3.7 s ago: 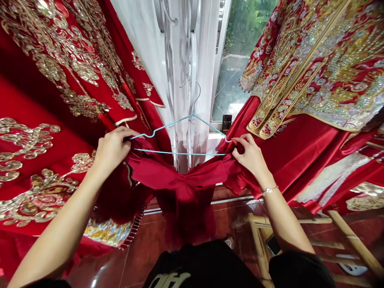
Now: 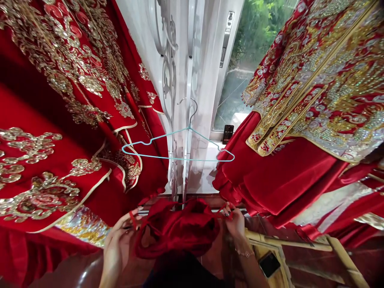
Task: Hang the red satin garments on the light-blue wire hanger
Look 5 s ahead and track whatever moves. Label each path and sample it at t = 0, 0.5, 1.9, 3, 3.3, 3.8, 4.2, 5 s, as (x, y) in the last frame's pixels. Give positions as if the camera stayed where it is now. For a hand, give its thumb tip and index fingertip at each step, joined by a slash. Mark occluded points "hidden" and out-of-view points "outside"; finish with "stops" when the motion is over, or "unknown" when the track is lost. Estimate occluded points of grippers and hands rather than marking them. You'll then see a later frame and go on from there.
red satin dress: (180, 230) (183, 221) (173, 232) (167, 210) (172, 210) (177, 212) (176, 214) (180, 205)
left hand: (131, 224)/(135, 213) (100, 219)/(114, 202) (83, 221)/(91, 202) unknown

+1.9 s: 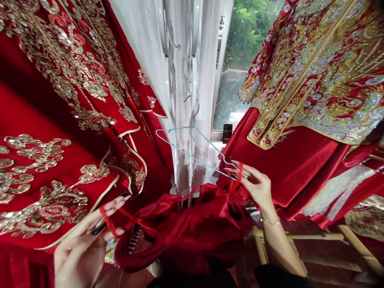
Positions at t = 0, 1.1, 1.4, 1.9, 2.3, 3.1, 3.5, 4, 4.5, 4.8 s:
red satin dress: (192, 232) (179, 214) (184, 212) (188, 215) (189, 216) (190, 208) (196, 214) (196, 215) (190, 213) (185, 207)
right hand: (236, 178)/(237, 168) (229, 157)/(223, 154) (238, 161)/(235, 150) (227, 189)/(225, 189) (238, 180)/(246, 165) (237, 147)/(252, 127) (237, 149)/(252, 125) (239, 152)/(256, 122) (232, 152)/(225, 142) (235, 151)/(228, 147)

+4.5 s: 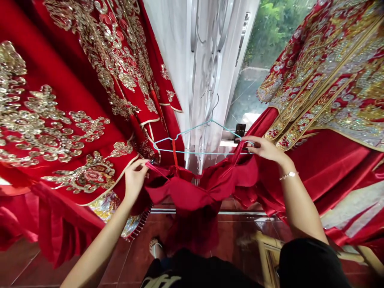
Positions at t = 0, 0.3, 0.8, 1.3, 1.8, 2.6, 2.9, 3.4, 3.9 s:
red satin dress: (198, 200) (193, 194) (195, 196) (197, 197) (195, 198) (193, 191) (200, 196) (200, 195) (203, 189)
left hand: (150, 162)/(149, 163) (148, 145)/(144, 142) (166, 142)/(170, 131) (159, 166)/(154, 170) (154, 163)/(145, 166) (180, 135)/(178, 138) (181, 142)/(192, 121) (181, 132)/(192, 126) (176, 133)/(190, 124)
right hand: (245, 148)/(238, 139) (248, 148)/(241, 144) (246, 152)/(240, 145) (242, 154)/(241, 146) (238, 152)/(234, 134) (246, 147)/(234, 143) (246, 155)/(237, 143) (250, 159)/(247, 149) (263, 141)/(265, 137)

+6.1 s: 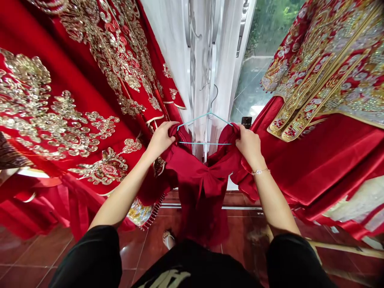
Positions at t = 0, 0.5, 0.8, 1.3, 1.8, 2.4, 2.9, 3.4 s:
light-blue wire hanger: (208, 126) (209, 125) (209, 125) (210, 125) (211, 124) (210, 126) (215, 125) (217, 125)
left hand: (172, 137)/(179, 123) (175, 138)/(178, 123) (173, 139)/(177, 125) (171, 139)/(176, 126) (168, 137)/(172, 122) (160, 129)/(165, 118) (169, 138)/(172, 141) (170, 129)/(175, 131)
right hand: (242, 138)/(238, 127) (247, 141)/(241, 131) (242, 142)/(240, 128) (245, 142)/(239, 130) (245, 133)/(243, 126) (263, 136)/(265, 133) (262, 153)/(266, 151) (252, 159)/(255, 157)

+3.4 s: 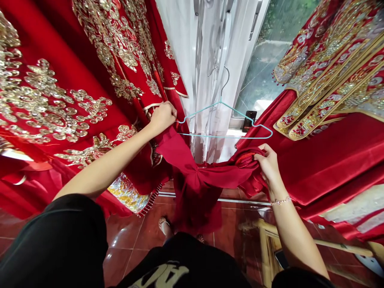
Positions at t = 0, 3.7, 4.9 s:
red satin dress: (199, 180) (198, 209) (190, 219)
light-blue wire hanger: (220, 117) (210, 115) (210, 115)
left hand: (169, 118)/(175, 121) (165, 203)/(165, 198) (151, 214)/(156, 206)
right hand: (254, 156)/(258, 154) (243, 195)/(242, 197) (219, 198)/(219, 202)

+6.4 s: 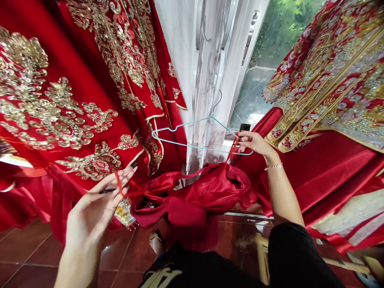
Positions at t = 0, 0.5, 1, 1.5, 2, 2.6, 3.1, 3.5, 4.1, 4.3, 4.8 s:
red satin dress: (192, 202) (185, 193) (187, 195) (195, 196) (195, 198) (195, 198) (197, 193) (197, 191) (204, 192) (203, 193) (194, 191)
left hand: (110, 188)/(121, 174) (141, 121)/(155, 129) (177, 123)/(174, 131) (169, 183)/(167, 183) (164, 177)/(166, 175) (157, 158)/(156, 157) (155, 134)/(149, 132) (177, 129)/(176, 124) (180, 136)/(179, 134) (179, 140)/(182, 133) (165, 157)/(167, 154)
right hand: (237, 145)/(234, 141) (244, 140)/(241, 138) (237, 142)/(234, 141) (248, 159)/(247, 156) (226, 188)/(228, 185) (245, 176)/(248, 176) (249, 158)/(278, 148) (252, 160)/(281, 143) (257, 155)/(287, 125) (248, 148)/(253, 120) (247, 157)/(243, 153)

